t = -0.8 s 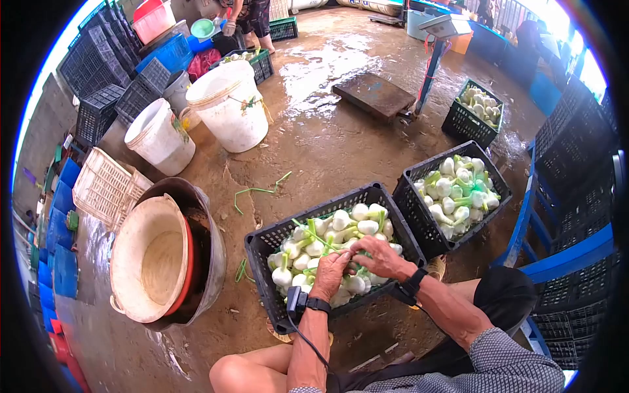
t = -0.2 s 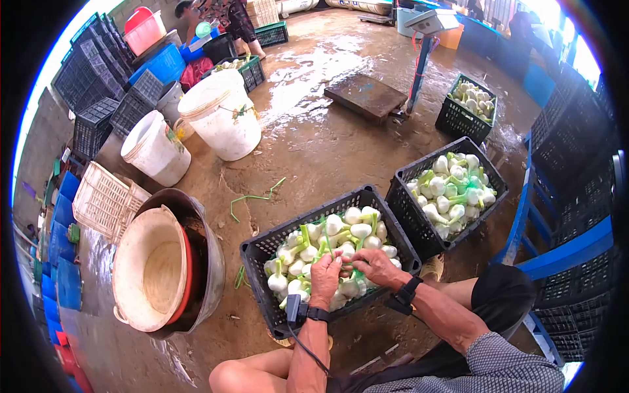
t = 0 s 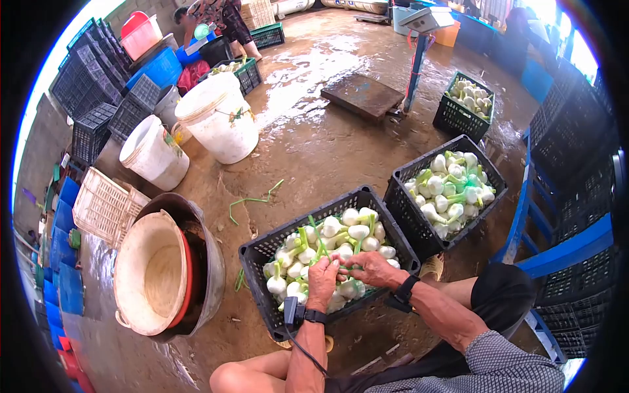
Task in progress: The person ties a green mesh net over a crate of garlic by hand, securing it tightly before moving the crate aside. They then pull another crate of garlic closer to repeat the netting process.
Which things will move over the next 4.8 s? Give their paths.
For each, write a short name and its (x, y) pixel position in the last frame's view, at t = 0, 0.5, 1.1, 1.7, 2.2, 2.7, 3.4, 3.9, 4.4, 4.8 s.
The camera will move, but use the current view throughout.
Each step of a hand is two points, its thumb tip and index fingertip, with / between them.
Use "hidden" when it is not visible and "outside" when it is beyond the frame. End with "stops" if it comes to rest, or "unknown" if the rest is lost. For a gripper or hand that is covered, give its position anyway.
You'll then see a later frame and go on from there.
green mesh net: (353, 278) (350, 272) (348, 274) (342, 281) (345, 279) (349, 271) (349, 262) stops
left hand: (336, 261)/(340, 257) (336, 260)/(339, 260) (343, 268)/(346, 265) (334, 262)/(341, 265) (334, 259)/(339, 265) (332, 259)/(340, 266) (335, 263)/(337, 271) (322, 271)/(328, 277) (327, 267)/(330, 280) (311, 265)/(317, 268)
right hand: (353, 271)/(351, 268) (352, 264)/(355, 261) (349, 261)/(346, 258) (347, 266)/(346, 263) (341, 263)/(347, 263) (338, 255)/(337, 250) (351, 237)/(352, 236) (357, 225)/(360, 226) (353, 223)/(358, 224) (356, 217)/(355, 218)

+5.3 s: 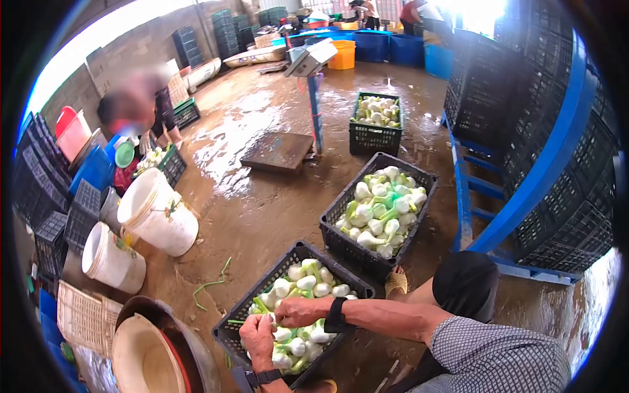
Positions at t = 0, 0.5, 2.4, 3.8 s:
left hand: (269, 316)/(269, 320) (297, 309)/(302, 313) (302, 315)/(298, 312) (281, 336)/(279, 335)
right hand: (283, 325)/(282, 324) (289, 298)/(292, 300) (300, 317)/(302, 313) (315, 298)/(314, 296)

